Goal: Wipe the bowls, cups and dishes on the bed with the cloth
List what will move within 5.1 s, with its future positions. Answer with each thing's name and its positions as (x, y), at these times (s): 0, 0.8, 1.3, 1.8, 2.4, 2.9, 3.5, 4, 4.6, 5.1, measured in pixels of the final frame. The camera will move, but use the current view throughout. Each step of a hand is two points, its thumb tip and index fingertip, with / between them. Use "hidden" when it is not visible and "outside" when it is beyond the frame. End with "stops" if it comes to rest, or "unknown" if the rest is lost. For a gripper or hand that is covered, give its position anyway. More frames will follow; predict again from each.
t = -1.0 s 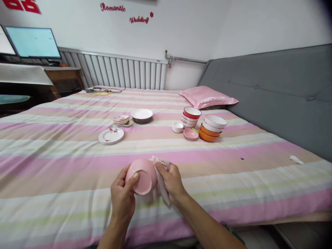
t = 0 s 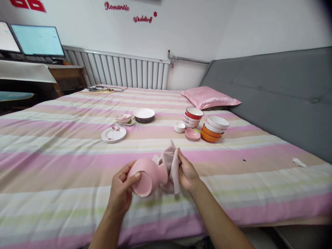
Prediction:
pink ceramic bowl: (147, 176) (153, 167) (131, 171) (139, 178) (151, 189) (134, 180) (124, 172) (138, 179) (150, 186) (157, 190)
pale pink cloth: (171, 166) (163, 187) (156, 172) (148, 177) (153, 176) (150, 174) (144, 182) (149, 179) (157, 176) (164, 182)
left hand: (140, 172)/(139, 161) (144, 166)/(143, 162) (113, 164)/(121, 164) unknown
right hand: (176, 149)/(170, 153) (163, 159)/(156, 156) (157, 171)/(152, 161) (137, 198)/(140, 172) (151, 182)/(143, 169) (142, 190)/(147, 162) (136, 209)/(125, 190) (144, 194)/(144, 172) (159, 171)/(152, 172) (163, 162)/(168, 178)

